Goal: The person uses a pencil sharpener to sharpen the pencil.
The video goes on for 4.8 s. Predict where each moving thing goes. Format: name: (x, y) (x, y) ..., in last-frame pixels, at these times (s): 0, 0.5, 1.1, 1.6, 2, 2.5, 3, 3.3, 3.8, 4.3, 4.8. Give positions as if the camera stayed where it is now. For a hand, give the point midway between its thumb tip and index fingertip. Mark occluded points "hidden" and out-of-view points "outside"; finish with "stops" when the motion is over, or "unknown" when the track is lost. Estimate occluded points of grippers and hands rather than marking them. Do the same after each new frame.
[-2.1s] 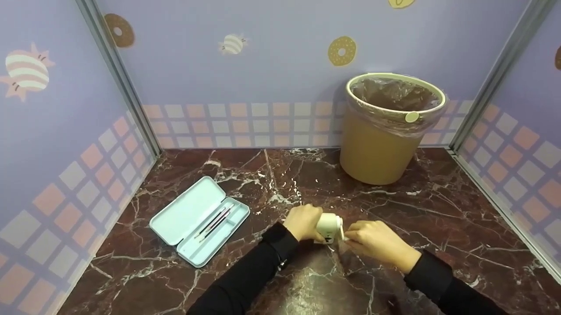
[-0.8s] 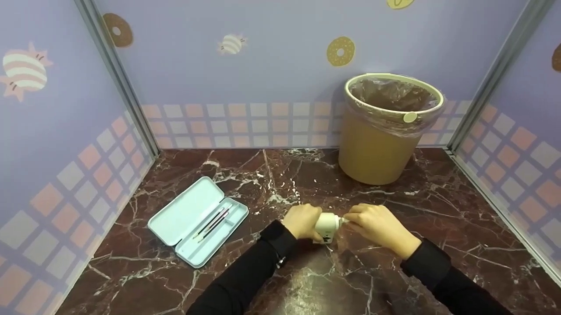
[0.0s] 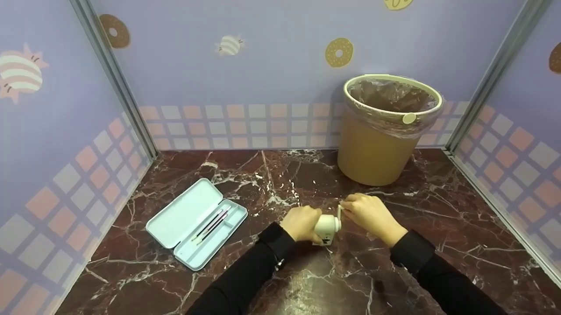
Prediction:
right hand: (340, 205) (338, 206) (338, 214) (339, 228) (337, 238) (341, 243) (342, 238) (343, 233) (342, 224) (340, 210) (339, 206)

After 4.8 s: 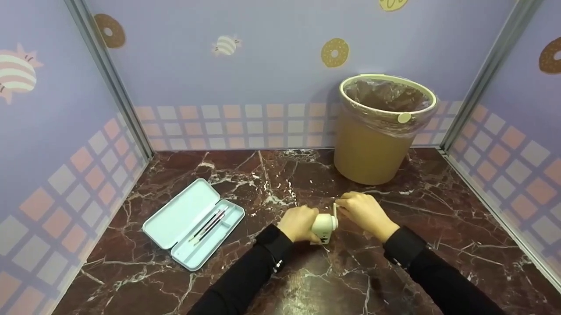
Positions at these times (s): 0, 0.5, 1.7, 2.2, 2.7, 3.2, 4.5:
right hand: (336, 205) (336, 220) (338, 241) (338, 242) (338, 239) (340, 231) (335, 206)

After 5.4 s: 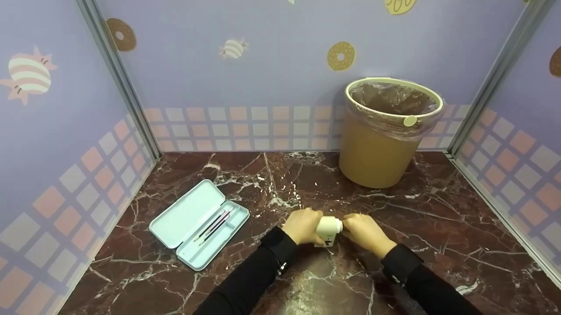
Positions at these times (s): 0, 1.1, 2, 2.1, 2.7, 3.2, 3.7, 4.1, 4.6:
right hand: (342, 227) (343, 244) (346, 234) (345, 231) (342, 215) (339, 207) (337, 213) (341, 225) (339, 238)

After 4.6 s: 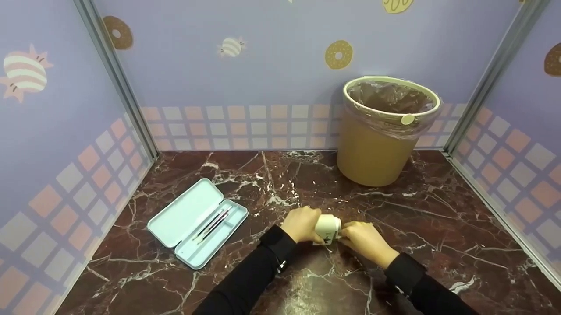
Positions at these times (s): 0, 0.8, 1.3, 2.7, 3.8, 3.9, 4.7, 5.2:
right hand: (337, 236) (343, 239) (342, 221) (337, 215) (341, 241) (342, 243) (343, 227) (340, 210)

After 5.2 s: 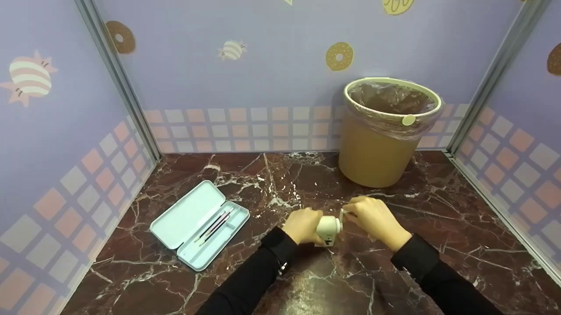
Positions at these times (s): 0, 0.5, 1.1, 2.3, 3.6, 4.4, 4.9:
right hand: (342, 212) (339, 211) (342, 227) (345, 239) (339, 214) (342, 232) (342, 240)

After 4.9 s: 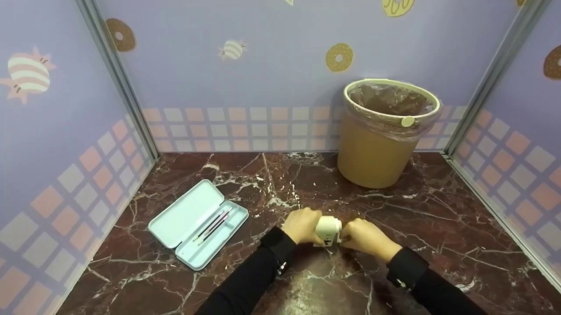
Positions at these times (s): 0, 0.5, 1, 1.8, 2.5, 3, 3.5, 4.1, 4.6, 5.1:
left hand: (316, 230) (316, 230) (316, 230) (316, 229) (316, 230) (316, 230) (316, 230) (316, 230) (321, 227) (327, 226)
right hand: (340, 240) (346, 244) (342, 225) (340, 211) (342, 226) (342, 235) (341, 240) (339, 235) (335, 224) (337, 222)

